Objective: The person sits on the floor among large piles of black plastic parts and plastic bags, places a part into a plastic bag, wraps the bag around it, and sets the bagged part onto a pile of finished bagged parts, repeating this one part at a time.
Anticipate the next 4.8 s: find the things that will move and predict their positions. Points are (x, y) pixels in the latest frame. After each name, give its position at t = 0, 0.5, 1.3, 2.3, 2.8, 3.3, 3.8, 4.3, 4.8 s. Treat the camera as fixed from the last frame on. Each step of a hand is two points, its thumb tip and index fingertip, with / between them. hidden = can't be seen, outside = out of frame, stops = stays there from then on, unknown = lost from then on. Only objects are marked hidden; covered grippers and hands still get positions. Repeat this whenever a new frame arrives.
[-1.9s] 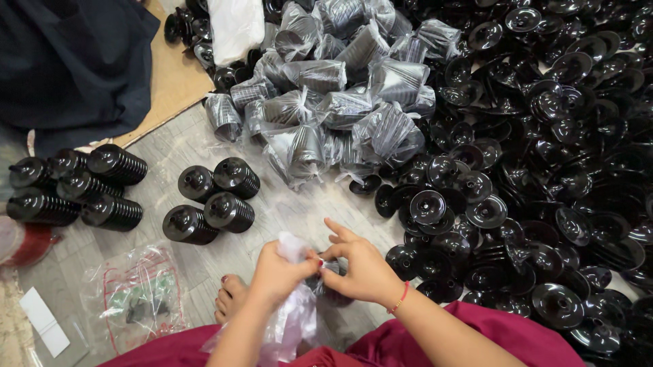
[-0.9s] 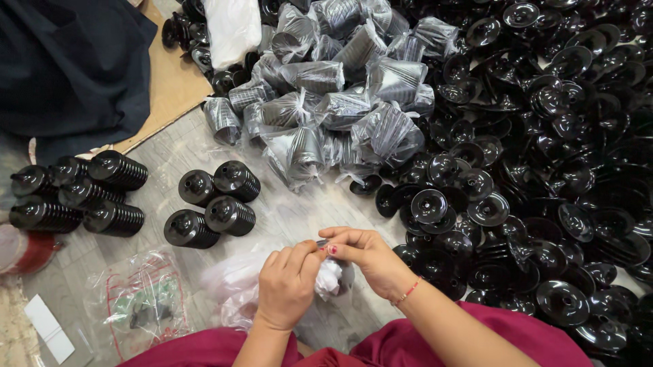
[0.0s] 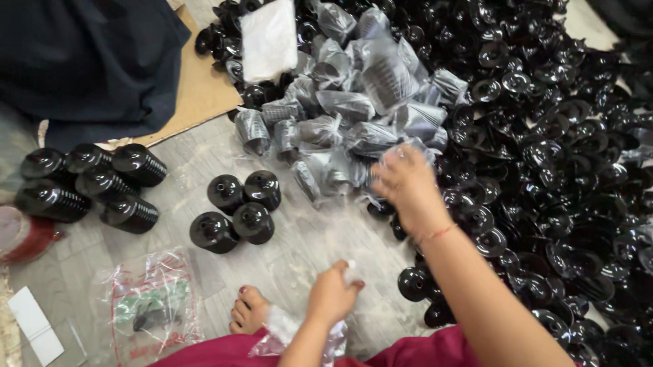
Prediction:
stack of black discs tied in a clear bag: (386, 77) (376, 60) stops
stack of glossy black plastic discs: (253, 222) (255, 227) (363, 261) (361, 255) (361, 255) (361, 255) (360, 265) (362, 279) (460, 282)
bunch of thin translucent plastic bags: (301, 331) (311, 336) (305, 295) (347, 327) (346, 326) (338, 332) (344, 325) (323, 330) (277, 188)
clear plastic bag: hidden hidden hidden (360, 291) (356, 292) (355, 309) (361, 279) (354, 290) (409, 225)
left hand: (362, 282)/(346, 266) (383, 291)/(376, 272) (320, 247)/(322, 247) (342, 260)/(340, 253) (336, 254)/(339, 241) (329, 269)/(324, 278) (330, 255)/(326, 252) (334, 247)/(342, 248) (354, 235)/(366, 224)
right hand: (397, 158)/(396, 145) (258, 249)/(244, 224) (362, 271)/(370, 236) (379, 258)/(376, 257) (389, 248)/(381, 250) (370, 265)/(376, 271) (367, 249)/(363, 248) (384, 252)/(372, 259) (424, 272)/(431, 267)

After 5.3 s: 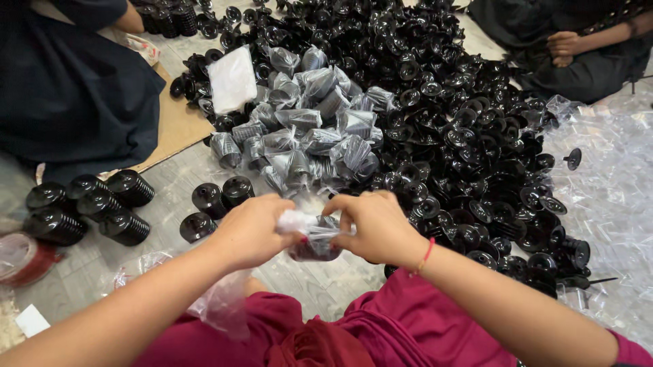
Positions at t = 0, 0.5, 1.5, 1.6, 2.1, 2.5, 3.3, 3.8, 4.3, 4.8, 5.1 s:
stack of glossy black plastic discs: (315, 242) (333, 233) (349, 256) (350, 258) (371, 284) (383, 298) (376, 299) (366, 285) (371, 279) (368, 291) (369, 269)
bunch of thin translucent plastic bags: (227, 291) (272, 297) (325, 310) (328, 306) (328, 340) (327, 345) (329, 342) (329, 334) (327, 327) (327, 330) (282, 277)
clear plastic bag: (317, 239) (334, 235) (354, 273) (355, 274) (370, 300) (381, 316) (376, 318) (365, 304) (371, 299) (368, 309) (371, 291)
left hand: (299, 238)/(296, 213) (324, 221)/(321, 213) (360, 258)/(360, 252) (354, 250)/(364, 252) (360, 290)/(370, 284) (376, 312)/(373, 308) (369, 307)/(374, 306) (364, 287)/(366, 287) (356, 288)/(357, 288) (362, 292)/(359, 286) (359, 278)/(356, 269)
right hand: (337, 240)/(336, 217) (357, 234)/(359, 229) (365, 246)/(363, 247) (370, 248)/(368, 247) (386, 296)/(379, 290) (375, 300)/(371, 294) (380, 305)/(365, 292) (379, 280)/(377, 279) (365, 299)/(361, 281) (367, 293)/(363, 291) (372, 293)/(366, 280)

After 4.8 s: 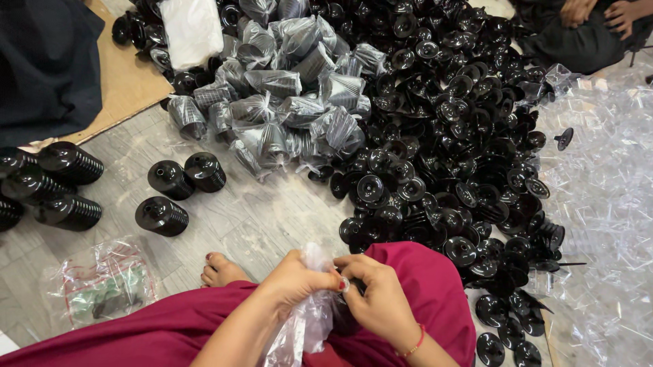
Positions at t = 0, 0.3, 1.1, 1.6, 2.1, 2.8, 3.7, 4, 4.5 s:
stack of glossy black plastic discs: (347, 304) (349, 286) (342, 256) (335, 260) (352, 251) (334, 270) (338, 294) (337, 298) (331, 296)
bunch of thin translucent plastic bags: (303, 321) (254, 272) (257, 257) (258, 257) (247, 258) (293, 308) (290, 327) (285, 326) (284, 319)
clear plastic bag: (346, 300) (349, 284) (342, 256) (335, 260) (352, 251) (334, 267) (338, 292) (337, 296) (331, 294)
left hand: (340, 283)/(338, 275) (337, 271)/(335, 263) (331, 268)/(334, 259) (335, 272)/(338, 263) (328, 261)/(331, 253) (327, 265)/(332, 269) (331, 282)/(335, 281) (325, 285)/(332, 283) (326, 276)/(329, 274)
right hand: (345, 284)/(342, 281) (351, 284)/(345, 270) (365, 265)/(362, 259) (355, 271)/(347, 255) (372, 252)/(374, 247) (352, 255)/(344, 248) (347, 276)/(339, 262) (342, 281)/(332, 269) (339, 277)/(338, 273)

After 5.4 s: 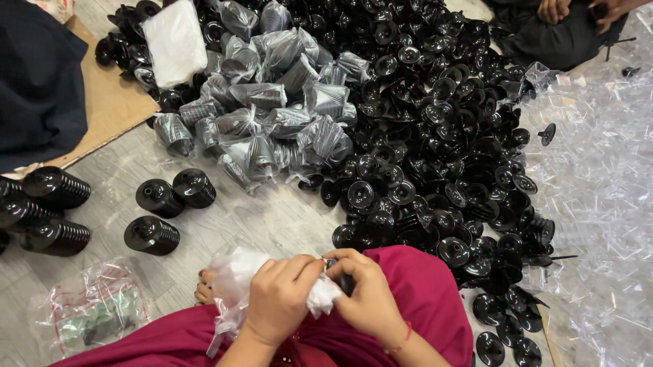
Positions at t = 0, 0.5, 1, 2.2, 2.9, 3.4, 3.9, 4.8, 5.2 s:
stack of glossy black plastic discs: (340, 281) (338, 267) (313, 170) (293, 87) stops
stack of glossy black plastic discs: (194, 188) (194, 188) (194, 188) (302, 222) (303, 213) (303, 213) (303, 213) (303, 213) (307, 225)
bunch of thin translucent plastic bags: (245, 285) (247, 275) outside (23, 327) (287, 239) (312, 283) (316, 288) (315, 289) (311, 291)
clear plastic bag: (340, 279) (338, 265) (313, 170) (293, 85) stops
clear plastic bag: hidden hidden hidden hidden hidden (318, 263) (325, 259) (322, 264) (324, 246)
left hand: (316, 276)/(320, 263) (325, 275)/(320, 270) (29, 257)/(36, 202) (96, 228)/(93, 209) (244, 177)/(259, 163) (301, 242)/(304, 212) (300, 230)/(300, 225) (299, 238)/(293, 243) (296, 232)/(287, 232)
right hand: (333, 289)/(330, 280) (344, 254)/(341, 261) (314, 145)/(320, 139) (306, 234)/(299, 206) (301, 257)/(289, 255) (323, 238)/(320, 230) (348, 224)/(343, 219) (334, 226)/(342, 232) (325, 218)/(325, 220)

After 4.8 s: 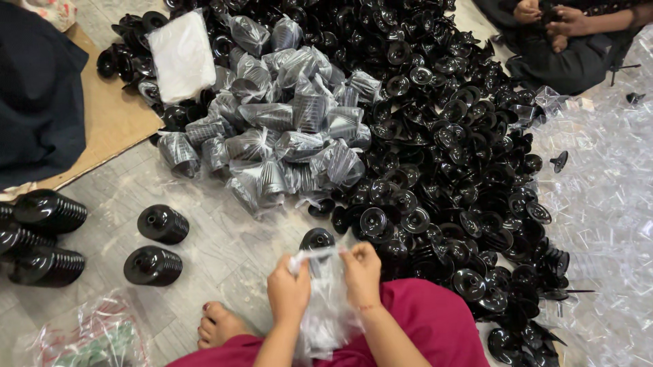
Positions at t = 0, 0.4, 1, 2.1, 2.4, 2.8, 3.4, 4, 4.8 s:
stack of glossy black plastic discs: (317, 246) (318, 254) (369, 329) (366, 294) (373, 284) (373, 209) (368, 318) (382, 315) (367, 323)
bunch of thin translucent plastic bags: (321, 316) (316, 316) (296, 276) (291, 299) (234, 283) (296, 306) (315, 322) (318, 335) (311, 331)
clear plastic bag: (329, 288) (330, 268) (361, 306) (350, 250) (354, 244) (355, 179) (354, 282) (367, 282) (355, 296)
left hand: (305, 261)/(298, 266) (301, 253)/(292, 252) (353, 252)/(349, 253) (329, 234)/(330, 223) (313, 238)/(328, 225) (323, 228)/(327, 225) (330, 247)/(344, 256) (353, 272)/(367, 265) (343, 260)/(342, 260)
right hand: (342, 249)/(349, 255) (331, 238)/(331, 240) (377, 261)/(374, 278) (368, 237)/(370, 236) (370, 231)/(368, 224) (375, 221)/(373, 217) (366, 250)/(368, 248) (360, 264)/(364, 265) (362, 267)/(356, 262)

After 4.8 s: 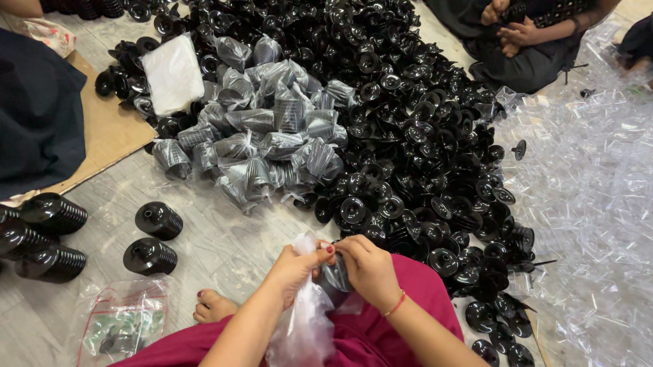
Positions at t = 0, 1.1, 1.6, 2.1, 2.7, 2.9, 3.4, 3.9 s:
stack of glossy black plastic discs: (338, 275) (343, 271) (344, 274) (344, 271) (337, 270) (333, 268) (337, 281) (339, 292)
bunch of thin translucent plastic bags: (301, 316) (260, 268) (265, 246) (265, 245) (289, 315) (291, 310) (286, 317) (289, 318)
clear plastic bag: (340, 279) (343, 271) (344, 277) (344, 274) (339, 270) (335, 269) (339, 282) (340, 293)
left hand: (327, 248)/(327, 249) (334, 260)/(331, 247) (331, 250)/(330, 246) (333, 246)/(333, 244) (338, 249)/(346, 249) (324, 243)/(331, 251) (334, 268)/(335, 266) (334, 270)/(339, 273)
right hand: (343, 250)/(338, 245) (347, 266)/(341, 257) (346, 244)/(338, 238) (350, 235)/(342, 233) (357, 242)/(352, 235) (353, 247)/(351, 244) (342, 257)/(335, 256) (343, 266)/(339, 265)

